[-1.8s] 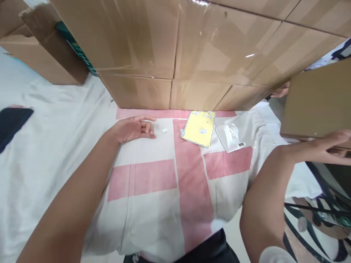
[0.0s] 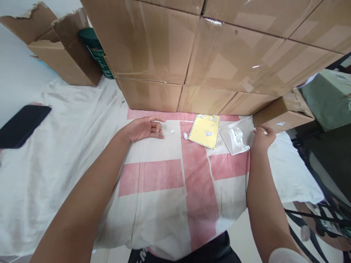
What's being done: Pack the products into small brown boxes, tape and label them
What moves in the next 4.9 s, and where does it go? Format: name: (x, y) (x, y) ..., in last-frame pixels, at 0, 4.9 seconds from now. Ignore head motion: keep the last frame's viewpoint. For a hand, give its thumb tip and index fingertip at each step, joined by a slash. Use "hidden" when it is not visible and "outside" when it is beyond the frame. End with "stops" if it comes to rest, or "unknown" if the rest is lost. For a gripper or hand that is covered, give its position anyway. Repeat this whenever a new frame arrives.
long brown box with torn flaps: (63, 53) (164, 219)
right hand: (258, 130)/(259, 127) (159, 236)/(178, 197)

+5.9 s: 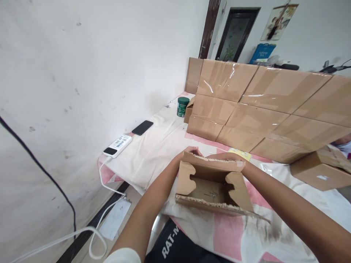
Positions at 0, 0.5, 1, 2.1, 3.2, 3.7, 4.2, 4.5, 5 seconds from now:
long brown box with torn flaps: (211, 186) (212, 189) (217, 192) (205, 187) (215, 194) (216, 193) (220, 190) (218, 192) (198, 182)
blue snack packet: hidden (218, 148) (212, 189) (205, 192) hidden hidden hidden hidden hidden
left hand: (201, 147)/(203, 150) (196, 142)/(199, 144) (197, 144)/(200, 145) (198, 143)/(199, 148) (198, 172)/(200, 155) (189, 173)/(197, 153) (210, 163)/(213, 152) (207, 158)/(208, 161) (197, 190)/(208, 174)
right hand: (213, 166)/(210, 164) (216, 147)/(216, 145) (211, 184)/(218, 185) (212, 165)/(215, 175) (248, 197)/(260, 182) (253, 200)/(257, 184) (248, 203)/(248, 189) (249, 193)/(266, 183) (224, 192)/(233, 171)

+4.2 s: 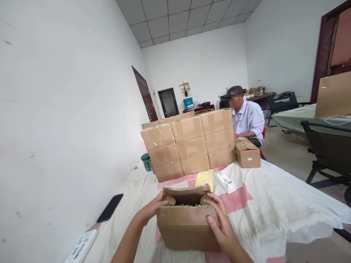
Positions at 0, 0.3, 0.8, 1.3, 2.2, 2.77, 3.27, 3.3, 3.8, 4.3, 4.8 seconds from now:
long brown box with torn flaps: (188, 221) (188, 224) (171, 227) (152, 237) (149, 236) (147, 238) (146, 236) (145, 236) (146, 235) (148, 231) (148, 230)
left hand: (170, 200)/(173, 188) (164, 198)/(172, 199) (176, 238)/(179, 212) (159, 245)/(159, 218) (160, 245)/(158, 219) (161, 246)/(157, 218) (161, 245)/(158, 218) (161, 245)/(158, 218) (163, 244)/(159, 217) (163, 239)/(158, 216) (163, 237)/(158, 214)
right hand: (208, 215)/(204, 202) (208, 205)/(215, 187) (191, 219)/(192, 195) (210, 206)/(207, 202) (222, 176)/(225, 178) unknown

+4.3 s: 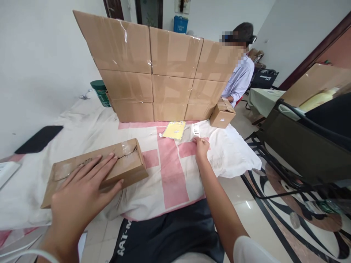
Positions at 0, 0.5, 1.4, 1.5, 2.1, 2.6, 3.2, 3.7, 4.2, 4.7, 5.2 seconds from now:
long brown box with torn flaps: (98, 172) (98, 171) (100, 168) (99, 169) (98, 169) (97, 173) (105, 164) (121, 149) (126, 146) (127, 145) (135, 145)
left hand: (120, 178)/(115, 157) (120, 177)/(115, 155) (121, 173)/(116, 155) (120, 173)/(116, 154) (123, 174)/(116, 153) (122, 176)/(115, 152) (124, 166)/(119, 149) (137, 150)/(134, 138) (140, 147)/(138, 134) (140, 147)/(139, 135) (185, 145)/(187, 139)
right hand: (197, 138)/(198, 144) (198, 134)/(203, 141) (197, 134)/(202, 142) (196, 135)/(202, 142) (194, 138)/(197, 139) (194, 136)/(194, 137) (196, 135)/(194, 136) (198, 134)/(196, 135) (198, 135)/(196, 135) (192, 139)/(193, 149) (188, 142)/(190, 153)

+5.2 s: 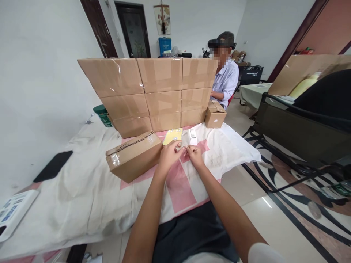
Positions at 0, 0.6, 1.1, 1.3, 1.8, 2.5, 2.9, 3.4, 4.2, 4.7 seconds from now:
strip of clear tape: (185, 148) (179, 152) (176, 152) (172, 156) (134, 164) (144, 155) (148, 153) (146, 150) (107, 133) (117, 136)
left hand: (183, 149)/(184, 143) (180, 150)/(182, 150) (177, 153)/(181, 152) (173, 156)/(176, 157) (91, 162)/(95, 164) (113, 149)/(108, 153) (116, 150)/(111, 151) (107, 150)/(98, 142) (101, 150)/(92, 145) (113, 152)/(107, 145)
right hand: (185, 146)/(190, 156) (180, 152)/(190, 160) (177, 153)/(185, 159) (174, 156)/(180, 161) (175, 153)/(178, 161) (174, 154)/(179, 161) (175, 155)/(180, 161) (173, 152)/(174, 154) (122, 149)/(120, 144) (121, 148)/(120, 145)

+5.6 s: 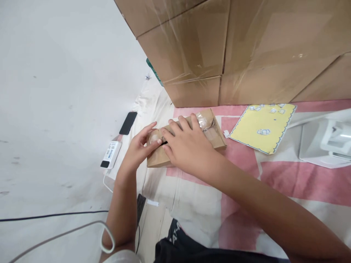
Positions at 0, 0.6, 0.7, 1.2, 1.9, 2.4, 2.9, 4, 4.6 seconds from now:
long brown box with torn flaps: (185, 140) (184, 140) (184, 140) (180, 142) (172, 159) stops
strip of clear tape: (155, 140) (156, 145) (156, 145) (145, 156) stops
small white label sticker: hidden hidden hidden hidden hidden (266, 114) (273, 112) (236, 169) (230, 168)
left hand: (161, 140)/(154, 121) (155, 127)/(157, 122) (154, 127)/(156, 121) (154, 130)/(161, 125) (148, 130)/(167, 132) (148, 131)/(167, 133) (147, 131)/(167, 134) (139, 127)/(163, 133) (148, 128)/(166, 134)
right hand: (163, 143)/(163, 133) (163, 144)/(165, 131) (163, 144)/(165, 131) (165, 142)/(166, 137) (259, 118)/(250, 112) (268, 112)/(264, 108) (273, 111)/(270, 113) (234, 169)/(229, 164) (233, 170)/(227, 170)

